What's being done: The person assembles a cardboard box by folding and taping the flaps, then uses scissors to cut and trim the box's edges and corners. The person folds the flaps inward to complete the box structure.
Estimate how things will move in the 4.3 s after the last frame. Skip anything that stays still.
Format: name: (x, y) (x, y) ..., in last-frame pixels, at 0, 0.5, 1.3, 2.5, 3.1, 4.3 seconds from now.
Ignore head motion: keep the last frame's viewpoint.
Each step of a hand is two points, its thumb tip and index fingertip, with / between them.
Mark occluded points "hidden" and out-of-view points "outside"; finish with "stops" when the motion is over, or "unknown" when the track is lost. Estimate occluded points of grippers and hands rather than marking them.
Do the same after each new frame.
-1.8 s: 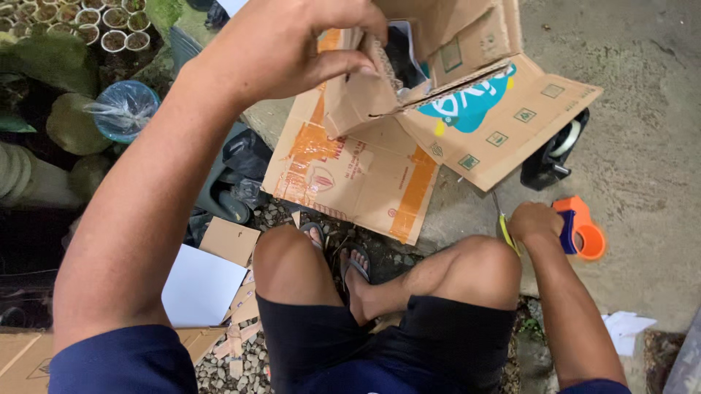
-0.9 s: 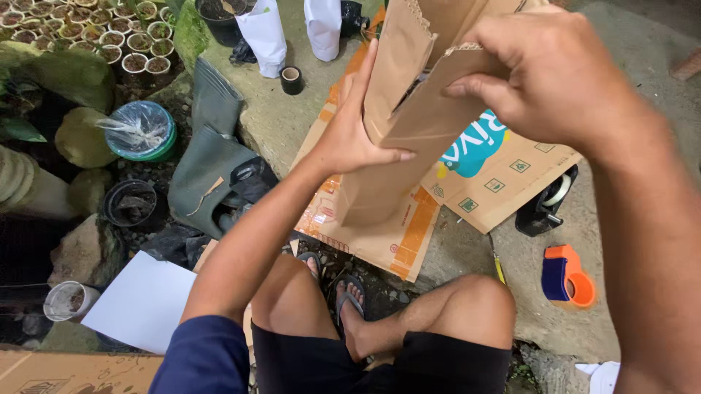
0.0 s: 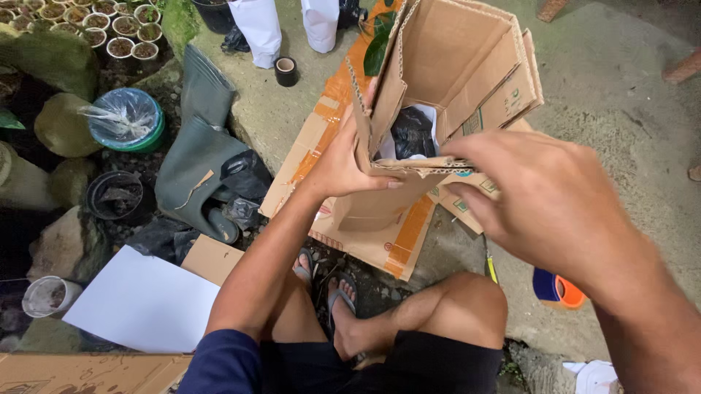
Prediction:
tall open cardboard box: (433, 109) (440, 127) (430, 124) (425, 113) (427, 109) (445, 118)
yellow-handled scissors: (490, 265) (490, 265) (490, 265) (492, 261) (502, 273) (465, 231)
cardboard flap with green print: (422, 173) (419, 235) (388, 224) (368, 209) (368, 211) (374, 218)
plain narrow cardboard flap: (359, 109) (371, 128) (353, 100) (360, 72) (332, 72) (337, 81)
left hand: (395, 188)/(370, 83) (403, 205)/(345, 114) (341, 187)/(349, 139) (373, 167)/(354, 118) (367, 172)/(347, 152) (371, 195)/(360, 163)
right hand: (458, 186)/(457, 158) (459, 268)/(441, 238) (407, 267)/(400, 248) (491, 262)/(492, 272) (531, 313)/(499, 297) (456, 243)/(489, 269)

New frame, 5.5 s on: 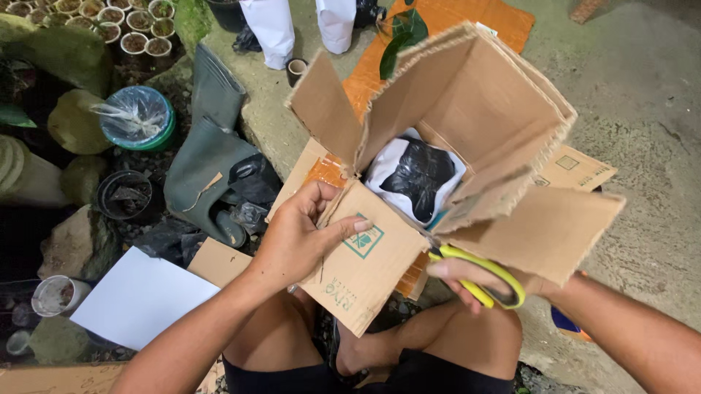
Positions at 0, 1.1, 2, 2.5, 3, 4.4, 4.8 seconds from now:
tall open cardboard box: (444, 142) (458, 154) (460, 154) (466, 157) (463, 147) (476, 136) (470, 144)
yellow-handled scissors: (447, 253) (446, 254) (438, 258) (426, 269) (421, 270) (384, 299) (468, 255)
cardboard flap with green print: (361, 257) (368, 274) (358, 271) (349, 271) (350, 261) (253, 259) (253, 259)
plain narrow cardboard flap: (325, 107) (323, 130) (330, 122) (338, 129) (330, 117) (334, 140) (334, 153)
left hand: (361, 224)/(349, 211) (369, 242)/(357, 225) (363, 233)/(359, 220) (356, 233)/(366, 219) (358, 226)/(354, 215) (341, 218)/(332, 157) (390, 219)/(402, 124)
right hand: (440, 269)/(466, 291) (439, 273)/(455, 288) (419, 275)/(426, 283) (410, 287)/(415, 298) (399, 267)/(393, 281) (375, 318)/(382, 310) (470, 243)/(461, 232)

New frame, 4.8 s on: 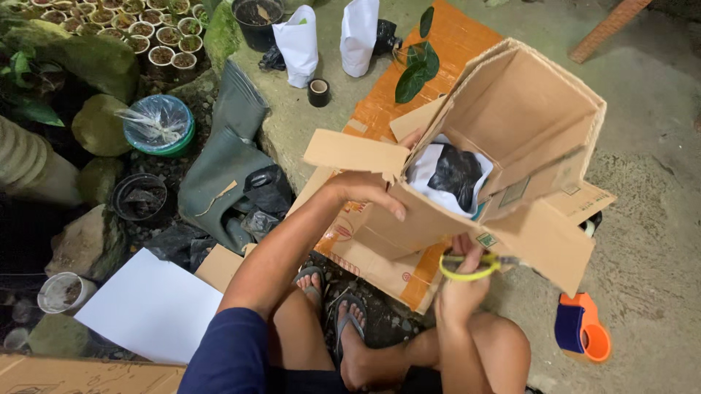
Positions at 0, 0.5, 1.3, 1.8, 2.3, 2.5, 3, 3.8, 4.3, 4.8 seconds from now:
tall open cardboard box: (482, 159) (494, 175) (483, 158) (481, 176) (480, 174) (480, 174) (482, 175) (446, 161) (423, 161) (438, 157)
yellow-handled scissors: (473, 264) (488, 245) (404, 345) (420, 310) (422, 290) (419, 292) (415, 289) (528, 300) (517, 299) (512, 303)
plain narrow cardboard flap: (355, 154) (356, 259) (354, 252) (346, 258) (339, 265) (337, 266) (334, 264) (284, 235) stops
left hand: (405, 221)/(423, 133) (434, 266)/(385, 165) (380, 242)/(393, 216) (377, 244)/(383, 218) (379, 252)/(373, 231) (378, 256)/(372, 233) (379, 252)/(369, 230) (339, 217)/(308, 143) (392, 232)/(384, 150) (410, 241)/(382, 153)
right hand: (476, 252)/(468, 242) (495, 223)/(483, 226) (403, 365)/(383, 352) (430, 333)/(405, 340) (440, 302)/(410, 331) (414, 303)/(416, 335) (405, 299)/(411, 336) (512, 305)/(516, 316) (510, 311)/(522, 314) (504, 317)/(522, 318)

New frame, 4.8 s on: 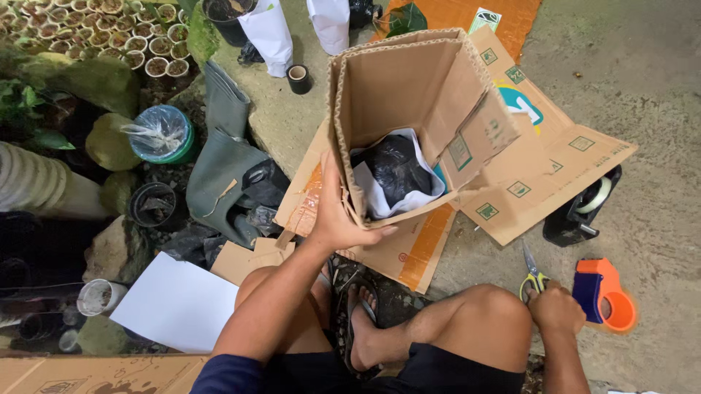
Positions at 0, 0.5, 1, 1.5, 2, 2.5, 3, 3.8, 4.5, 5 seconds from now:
tall open cardboard box: (407, 137) (406, 159) (401, 162) (403, 166) (404, 170) (412, 162) (394, 182) (392, 188) (415, 203) (407, 211)
yellow-handled scissors: (533, 276) (523, 277) (523, 277) (523, 277) (523, 277) (523, 277) (520, 280) (524, 287) (533, 298) outside
left hand: (389, 230)/(343, 144) (372, 235)/(344, 143) (379, 219)/(348, 139) (346, 152)/(357, 153) (345, 154)/(354, 165) (342, 149)/(351, 140) (353, 134)/(343, 89) (345, 126)/(356, 95) (383, 132)/(392, 108) (362, 143)/(362, 116)
right hand: (527, 291)/(549, 290) (526, 260)/(540, 247) (434, 120)/(443, 43) (386, 106)/(389, 48) (385, 76)/(390, 61) (588, 64)/(607, 48) (511, 280)/(525, 273) (523, 295)/(541, 278) (524, 298)/(552, 292) outside

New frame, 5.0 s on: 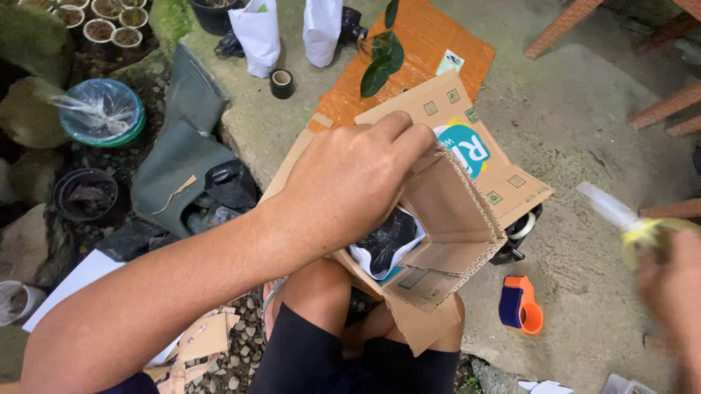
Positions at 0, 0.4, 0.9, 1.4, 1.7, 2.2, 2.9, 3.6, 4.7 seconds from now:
tall open cardboard box: (422, 230) (427, 242) (424, 249) (435, 240) (437, 242) (426, 245) (418, 241) (432, 234) (411, 237)
yellow-handled scissors: (635, 228) (632, 170) (525, 150) (476, 155) (488, 152) (533, 97) (532, 96) (550, 107) (543, 149)
left hand: (410, 166)/(419, 142) (433, 172)/(429, 163) (428, 179)/(432, 168) (442, 162)/(446, 159) (444, 161)/(445, 153) (444, 164)/(450, 153) (442, 155)/(444, 151) (439, 153)/(436, 145) (440, 153)/(441, 137)
right hand: (612, 263)/(634, 253) (611, 205)/(630, 153) (564, 146)/(550, 106) (567, 102)/(603, 109) (569, 110)/(610, 132) (519, 137)/(570, 141) (509, 159)/(538, 155) (498, 155)/(531, 151) (495, 171)/(515, 145)

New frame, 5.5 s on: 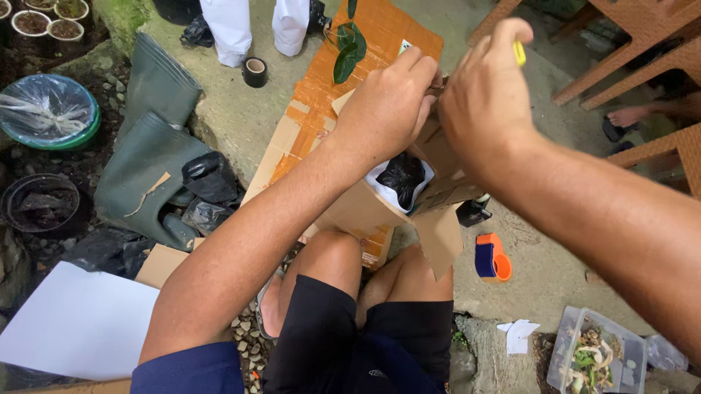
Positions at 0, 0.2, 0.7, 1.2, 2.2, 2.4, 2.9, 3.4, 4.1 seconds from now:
tall open cardboard box: (407, 177) (408, 175) (415, 169) (417, 167) (417, 168) (414, 169) (415, 172) (410, 171) (417, 170)
yellow-handled scissors: (515, 57) (508, 74) (507, 64) (500, 81) (506, 77) (505, 79) (509, 85) (502, 110) (533, 84)
left hand: (430, 99)/(432, 81) (431, 96)/(431, 81) (434, 83)/(429, 78) (431, 83)/(427, 78) (430, 82)/(425, 77) (430, 84)/(427, 77) (432, 84)/(429, 78) (431, 80)/(429, 74) (425, 98)/(428, 76)
right hand: (469, 109)/(488, 69) (466, 130)/(483, 115) (465, 111)/(485, 107) (459, 113)/(482, 112) (463, 104)/(479, 94) (466, 109)/(486, 87) (468, 119)/(476, 83) (455, 124)/(483, 106) (477, 118)/(487, 85)

